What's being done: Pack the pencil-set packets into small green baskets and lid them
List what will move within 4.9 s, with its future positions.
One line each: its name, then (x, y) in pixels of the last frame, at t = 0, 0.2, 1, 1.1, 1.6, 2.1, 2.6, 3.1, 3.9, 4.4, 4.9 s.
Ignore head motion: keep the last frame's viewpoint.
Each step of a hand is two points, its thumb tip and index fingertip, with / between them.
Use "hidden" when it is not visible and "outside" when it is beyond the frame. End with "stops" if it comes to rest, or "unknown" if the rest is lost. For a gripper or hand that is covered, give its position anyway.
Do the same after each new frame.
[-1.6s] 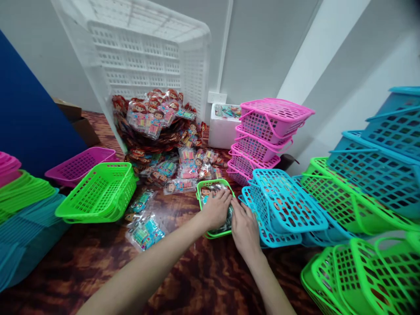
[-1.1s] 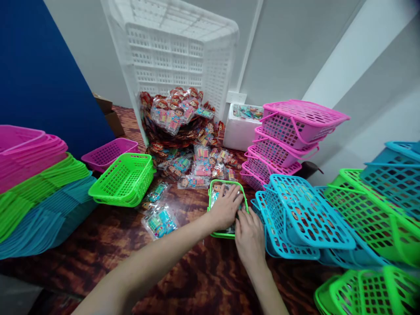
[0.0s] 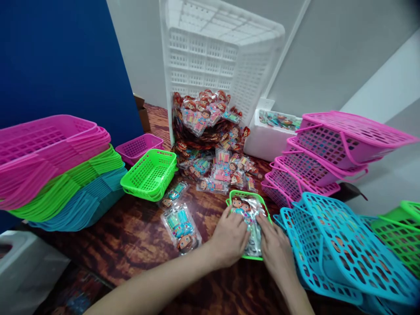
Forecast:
small green basket: (249, 227) (255, 225) (255, 225) (256, 223) (260, 228) stops
stack of silvery pencil-set packets: (250, 222) (255, 221) (255, 222) (256, 220) (259, 224) stops
bunch of cartoon pencil-set packets: (180, 228) (180, 228) (180, 228) (180, 228) (172, 251) (168, 250) (141, 261) (154, 263) (153, 265) (158, 275) (161, 293)
left hand: (254, 231)/(249, 229) (254, 234)/(251, 233) (215, 194)/(216, 182) (211, 204)/(212, 189) (154, 253)/(163, 248) (148, 266)/(152, 257) (129, 251)/(136, 245) (148, 273)/(164, 256) (149, 260)/(163, 244) (156, 274)/(158, 275) (147, 281)/(162, 266)
right hand: (266, 232)/(256, 217) (275, 231)/(264, 216) (269, 227)/(265, 215) (269, 226)/(265, 215) (205, 222)/(199, 213) (204, 228)/(205, 228) (180, 243)/(173, 224) (192, 240)/(195, 234) (189, 246)/(193, 233) (190, 250)/(191, 234) (190, 288)/(178, 256)

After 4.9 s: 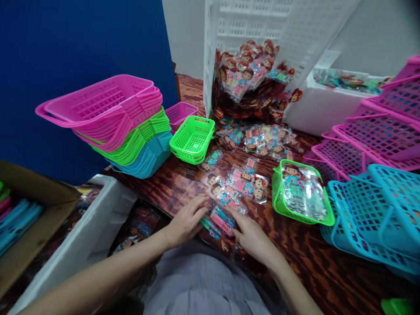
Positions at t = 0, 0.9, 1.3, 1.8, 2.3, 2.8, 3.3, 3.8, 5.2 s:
bunch of cartoon pencil-set packets: (219, 225) (218, 232) (218, 231) (213, 211) (231, 214) (225, 221) (224, 219) (225, 219) (225, 224)
left hand: (200, 219)/(211, 210) (204, 228)/(209, 227) (205, 228)/(208, 228) (213, 223)/(214, 205) (216, 218)/(217, 195) (207, 220)/(217, 217) (208, 219)/(218, 215) (208, 219)/(219, 211) (208, 222)/(218, 215)
right hand: (234, 229)/(222, 206) (231, 205)/(229, 189) (224, 199)/(222, 182) (235, 196)/(235, 193) (225, 206)/(215, 202) (248, 194)/(244, 182) (249, 161)/(248, 160) (241, 178)/(235, 173) (228, 201)/(228, 194)

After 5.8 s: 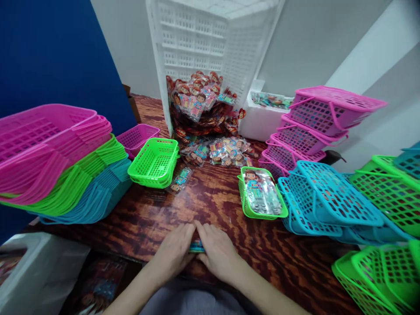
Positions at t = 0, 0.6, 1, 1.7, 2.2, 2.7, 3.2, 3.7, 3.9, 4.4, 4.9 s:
bunch of cartoon pencil-set packets: (197, 245) (246, 218) (269, 187) (261, 189) (260, 186) (259, 186) (259, 188) (260, 188) (261, 189) (258, 185) (259, 182)
left hand: (186, 250)/(196, 238) (242, 210)/(244, 203) (274, 178)/(267, 178) (256, 184)/(249, 173) (253, 179)/(253, 175) (252, 198)/(259, 186) (252, 188)/(255, 188) (257, 181)/(260, 181) (255, 182)/(260, 173) (254, 183)/(256, 178) (255, 194)/(259, 190)
right hand: (201, 258)/(196, 223) (249, 206)/(245, 197) (274, 177)/(270, 173) (269, 177)/(268, 175) (269, 175)/(265, 173) (271, 181)/(265, 172) (266, 180)/(263, 176) (264, 181)/(261, 176) (270, 180)/(267, 173) (264, 179)/(256, 173) (272, 177)/(264, 175)

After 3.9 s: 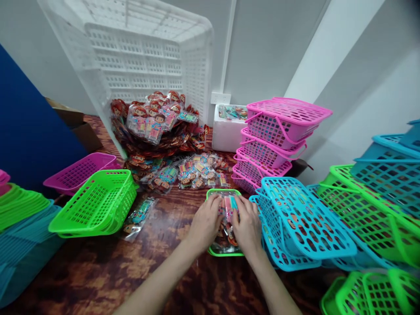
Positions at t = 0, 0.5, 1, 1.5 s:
small green basket: (225, 224) (225, 221) (225, 221) (217, 232)
bunch of cartoon pencil-set packets: (226, 220) (225, 214) (224, 210) (216, 219)
left hand: (220, 212)/(224, 200) (220, 212)/(223, 204) (220, 227)/(225, 220) (211, 236)/(219, 221)
right hand: (235, 207)/(233, 197) (230, 205)/(223, 197) (236, 204)/(230, 201) (222, 219)/(222, 209)

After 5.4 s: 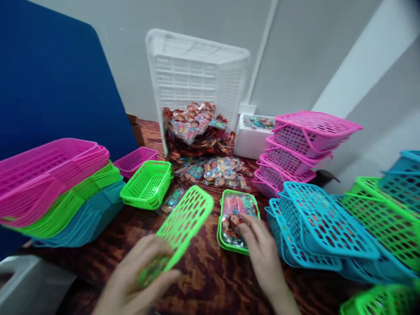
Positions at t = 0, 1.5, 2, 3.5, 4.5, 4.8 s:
small green basket: (239, 224) (241, 227) (241, 227) (243, 239) (228, 262) (224, 266)
green perforated lid: (176, 234) (242, 216) (241, 222) (244, 235) (231, 259) (227, 264)
bunch of cartoon pencil-set packets: (238, 217) (242, 221) (242, 221) (245, 234) (232, 260) (229, 265)
left hand: (179, 272)/(172, 261) (223, 195)/(228, 190) (224, 201)/(226, 188) (220, 198)/(221, 205) (226, 218)/(223, 207) (224, 226)/(228, 214)
right hand: (241, 227)/(236, 216) (264, 199)/(257, 195) (257, 205)/(252, 194) (244, 196)/(243, 202) (260, 252)/(263, 267) (258, 248)/(258, 259)

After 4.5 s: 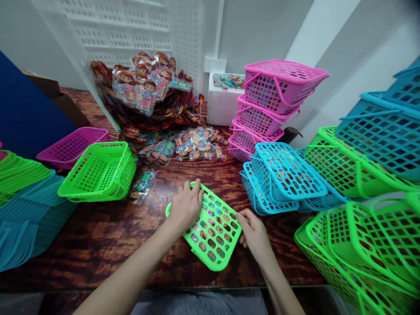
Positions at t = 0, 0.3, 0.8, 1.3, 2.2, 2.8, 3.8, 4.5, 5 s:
small green basket: (207, 229) (203, 234) (199, 242) (200, 253) (195, 248) (199, 244) (202, 242) (204, 242) (209, 228)
green perforated lid: (209, 227) (205, 232) (199, 239) (200, 251) (195, 247) (199, 243) (202, 241) (204, 241) (208, 224)
bunch of cartoon pencil-set packets: (209, 227) (206, 233) (203, 242) (201, 253) (195, 250) (199, 244) (204, 244) (203, 244) (208, 227)
left hand: (201, 191)/(198, 181) (199, 199)/(203, 187) (209, 219)/(201, 203) (206, 222)/(192, 218) (191, 214)/(189, 212) (180, 218)/(179, 204) (200, 227)/(196, 207) (187, 216)/(186, 203) (184, 200)/(179, 208)
right hand: (235, 214)/(238, 224) (233, 212)/(234, 219) (232, 220)/(232, 224) (239, 233)/(236, 238) (230, 218)/(231, 226) (221, 219)/(227, 232) (232, 229)/(230, 233) (238, 245)/(237, 258) (238, 231)/(241, 235)

